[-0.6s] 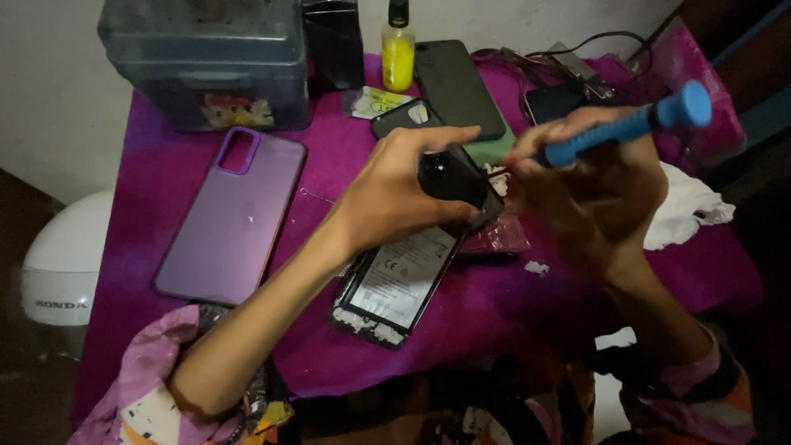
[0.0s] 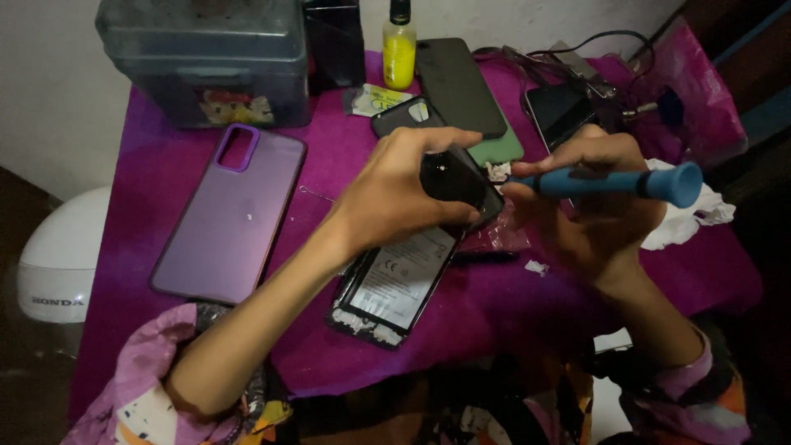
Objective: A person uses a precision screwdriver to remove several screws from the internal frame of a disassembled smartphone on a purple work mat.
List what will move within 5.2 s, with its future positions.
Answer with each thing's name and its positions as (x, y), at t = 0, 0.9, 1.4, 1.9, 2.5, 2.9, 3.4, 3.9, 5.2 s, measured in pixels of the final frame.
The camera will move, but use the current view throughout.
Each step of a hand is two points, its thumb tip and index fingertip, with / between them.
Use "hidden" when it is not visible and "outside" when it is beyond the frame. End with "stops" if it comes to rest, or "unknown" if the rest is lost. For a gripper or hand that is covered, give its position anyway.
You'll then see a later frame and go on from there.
blue precision screwdriver: (603, 184) (628, 177) (627, 176) (637, 160) (630, 185) (635, 178) (649, 188) (648, 174) (624, 145)
left hand: (478, 217)/(479, 138) (480, 220)/(484, 156) (479, 217)/(482, 160) (488, 204)/(491, 162) (487, 209)/(486, 166) (487, 202)/(488, 160) (490, 203)/(490, 164) (490, 202)/(486, 164) (486, 215)/(485, 180)
right hand: (506, 182)/(548, 199) (528, 186)/(555, 170) (515, 178)/(555, 172) (541, 185)/(567, 154) (524, 173)/(550, 181) (537, 189)/(539, 169) (544, 167)/(567, 180) (523, 168)/(560, 180) (513, 168)/(550, 159)

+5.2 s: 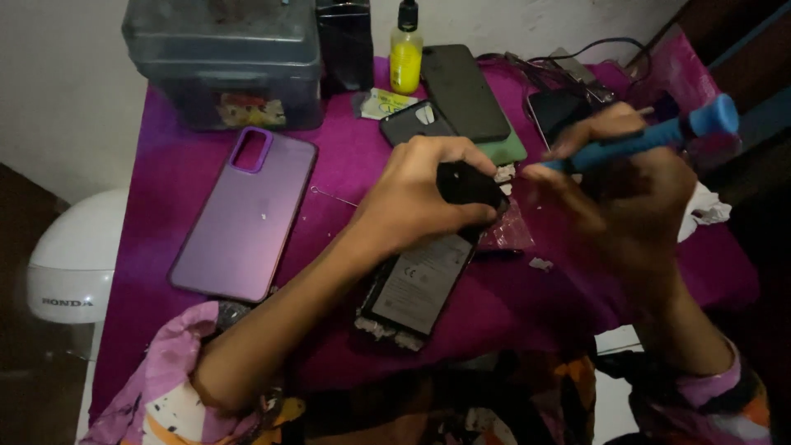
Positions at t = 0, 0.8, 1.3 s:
blue precision screwdriver: (630, 145) (629, 157) (646, 150)
right hand: (523, 167)/(559, 158) (536, 170)/(561, 159) (542, 176)/(574, 145)

